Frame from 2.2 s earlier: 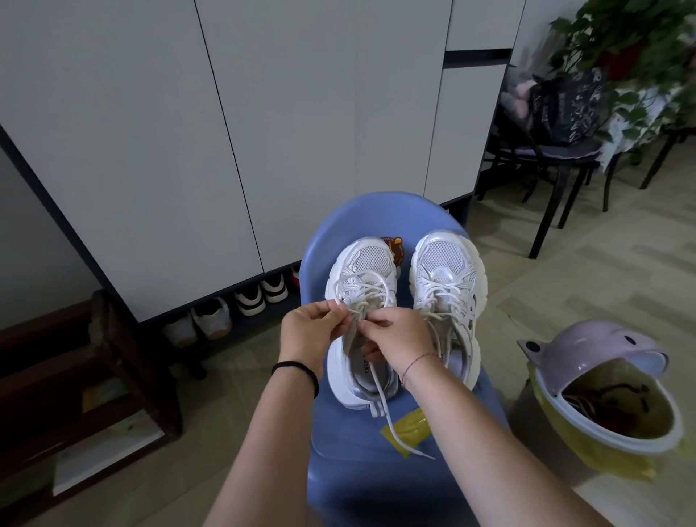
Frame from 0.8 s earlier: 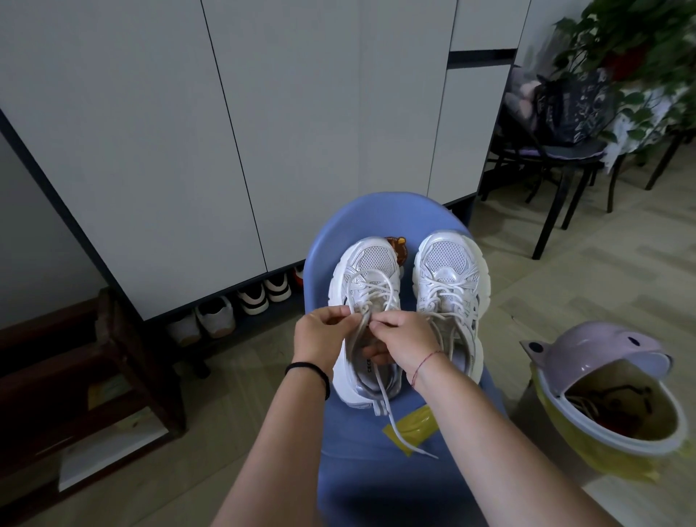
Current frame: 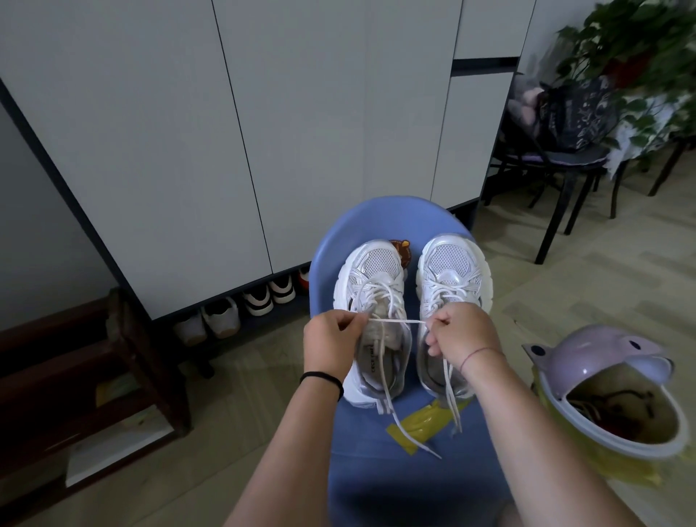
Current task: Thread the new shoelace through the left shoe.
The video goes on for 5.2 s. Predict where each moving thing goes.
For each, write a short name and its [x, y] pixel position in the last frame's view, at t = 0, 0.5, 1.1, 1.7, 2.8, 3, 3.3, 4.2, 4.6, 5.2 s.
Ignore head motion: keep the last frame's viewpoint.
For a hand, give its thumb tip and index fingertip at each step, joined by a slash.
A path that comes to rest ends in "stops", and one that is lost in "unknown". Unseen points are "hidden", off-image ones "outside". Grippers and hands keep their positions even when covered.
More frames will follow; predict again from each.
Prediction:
white shoelace: [381, 317] [370, 314] [374, 314] [375, 318] [394, 306] [398, 305] [391, 302] [388, 313] [384, 313] [382, 316]
left hand: [364, 310]/[365, 328] [361, 309]/[362, 328] [361, 310]/[361, 327] [362, 311]/[363, 321] [425, 328]/[427, 328] [405, 323]/[410, 328] [405, 314]/[409, 324] [404, 324]/[411, 334] [384, 331]/[396, 327] [382, 328]/[396, 326]
right hand: [435, 322]/[421, 335] [368, 321]/[370, 334] [385, 320]/[383, 314] [396, 339]/[387, 351] [439, 283]/[431, 273] [446, 286]/[442, 272] [410, 310]/[402, 306] [418, 305]/[410, 306] [399, 310]/[398, 313] [401, 311]/[399, 318]

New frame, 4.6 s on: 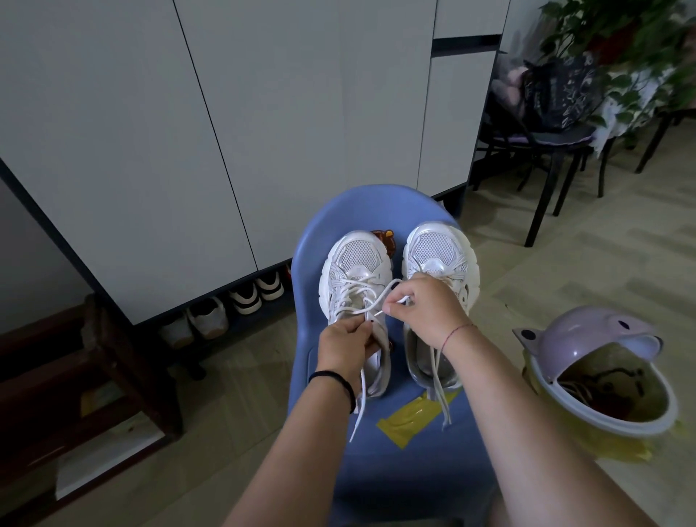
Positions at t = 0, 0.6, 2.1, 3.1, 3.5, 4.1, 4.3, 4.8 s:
white shoelace: [368, 308] [366, 310] [358, 315] [367, 307] [367, 309] [356, 318] [358, 321] [366, 305]
left hand: [369, 325]/[381, 321] [367, 322]/[381, 320] [318, 324]/[331, 333] [371, 316]/[371, 309] [368, 319]/[368, 323] [304, 321]/[305, 323] [315, 333]/[314, 339] [367, 285]/[364, 289]
right hand: [383, 303]/[382, 307] [385, 304]/[384, 311] [369, 322]/[393, 297] [377, 321]/[374, 312] [376, 323]/[379, 307] [381, 322]/[380, 307] [386, 320]/[381, 309] [379, 278]/[374, 283]

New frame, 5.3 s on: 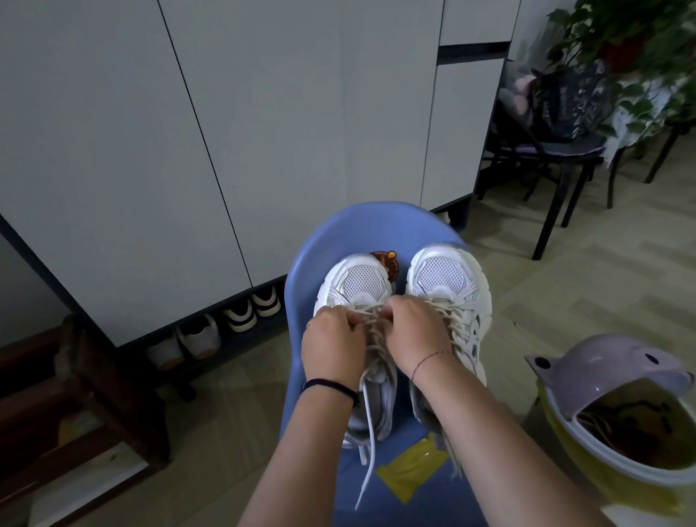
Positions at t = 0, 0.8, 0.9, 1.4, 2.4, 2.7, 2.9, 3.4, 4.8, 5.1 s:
white shoelace: [374, 337] [364, 339] [363, 339] [369, 345] [362, 342] [362, 343] [359, 341] [360, 344] [365, 358] [361, 344]
left hand: [351, 319]/[356, 323] [331, 318]/[336, 329] [330, 318]/[334, 328] [370, 327]/[366, 326] [347, 327]/[348, 320] [342, 322]/[343, 329] [325, 323]/[329, 334] [346, 326]/[344, 331] [362, 342]/[362, 335] [335, 336]/[339, 350]
right hand: [385, 313]/[381, 310] [392, 313]/[383, 319] [394, 315]/[385, 319] [370, 323]/[371, 328] [383, 329]/[376, 325] [381, 324]/[379, 333] [391, 325]/[392, 332] [375, 329]/[372, 325] [366, 347]/[363, 343] [386, 334]/[383, 346]

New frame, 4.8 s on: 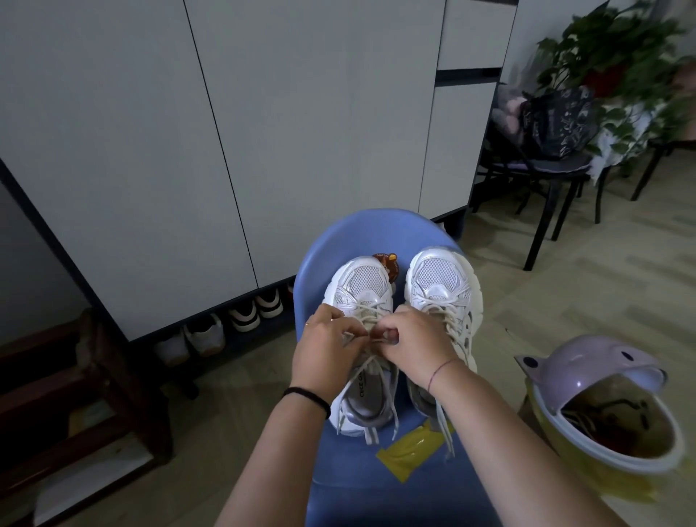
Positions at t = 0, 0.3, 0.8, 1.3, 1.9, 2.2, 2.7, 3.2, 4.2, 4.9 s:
left hand: [366, 333]/[366, 327] [341, 328]/[345, 341] [340, 328]/[342, 331] [340, 324]/[345, 335] [349, 329]/[348, 338] [331, 322]/[334, 334] [364, 369]/[335, 365] [365, 363]/[364, 363] [369, 358]/[365, 358] [280, 336]/[290, 348]
right hand: [370, 337]/[367, 334] [387, 326]/[385, 337] [393, 331]/[382, 315] [390, 325]/[391, 330] [388, 330]/[390, 337] [407, 323]/[403, 333] [402, 328]/[411, 336] [399, 370]/[408, 359] [381, 359]/[378, 360] [456, 330]/[451, 342]

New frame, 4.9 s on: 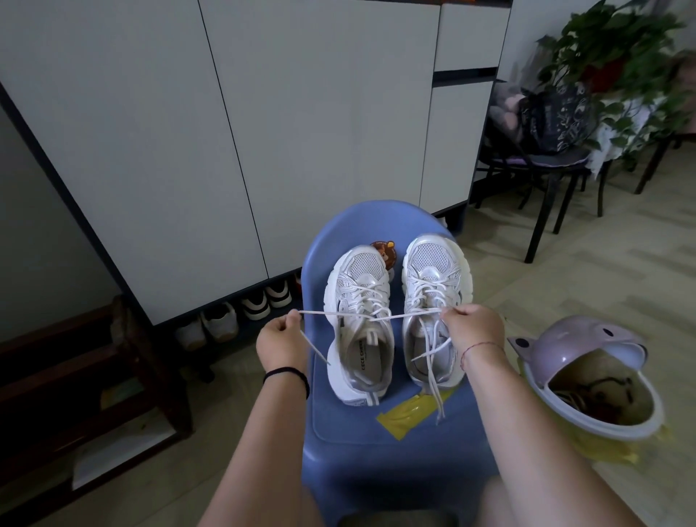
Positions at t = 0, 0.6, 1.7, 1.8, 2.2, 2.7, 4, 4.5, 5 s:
white shoelace: [370, 317] [368, 325] [371, 331] [376, 335] [372, 330] [371, 326] [366, 328] [363, 305] [363, 305]
white shoelace: [431, 304] [431, 304] [431, 304] [431, 304] [431, 304] [431, 304] [431, 304] [431, 304] [435, 286]
left hand: [290, 311]/[299, 322] [296, 325]/[303, 335] [371, 363]/[370, 373] [364, 351]/[364, 361] [361, 329]/[370, 341] [360, 319]/[366, 320] [371, 344]/[349, 348] [368, 311]/[363, 311] [421, 281]/[418, 285]
right hand: [446, 305]/[442, 317] [420, 315]/[417, 327] [399, 355]/[400, 363] [400, 356]/[407, 371] [383, 355]/[390, 362] [370, 340]/[368, 343] [379, 371]/[374, 371] [442, 293]/[447, 293] [436, 292]/[444, 287]

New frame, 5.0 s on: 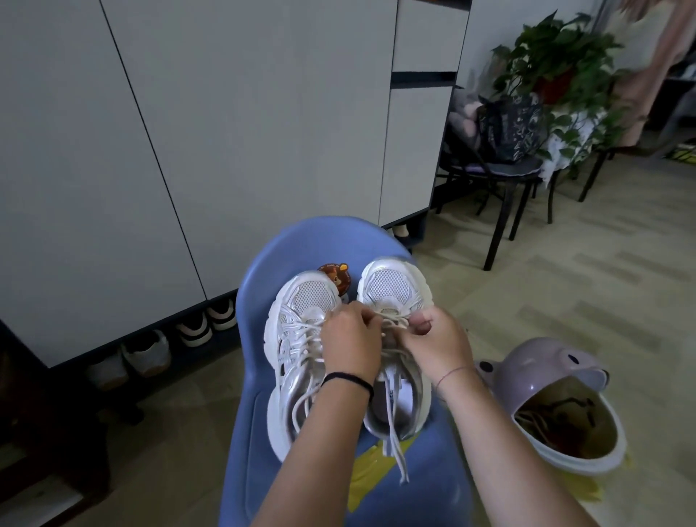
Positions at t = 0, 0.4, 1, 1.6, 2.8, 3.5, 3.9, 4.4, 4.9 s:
left hand: [377, 313]/[374, 317] [379, 318]/[376, 319] [366, 312]/[369, 316] [388, 323]/[384, 332] [374, 318]/[371, 325] [376, 320]/[375, 325] [369, 319]/[372, 326] [369, 323]/[368, 324] [384, 333]/[385, 336]
right hand: [395, 327]/[404, 321] [396, 325]/[400, 324] [418, 311]/[417, 317] [393, 329]/[397, 324] [400, 324]/[397, 329] [418, 327]/[412, 333] [406, 328]/[411, 337] [415, 329]/[415, 336] [412, 329]/[421, 332]

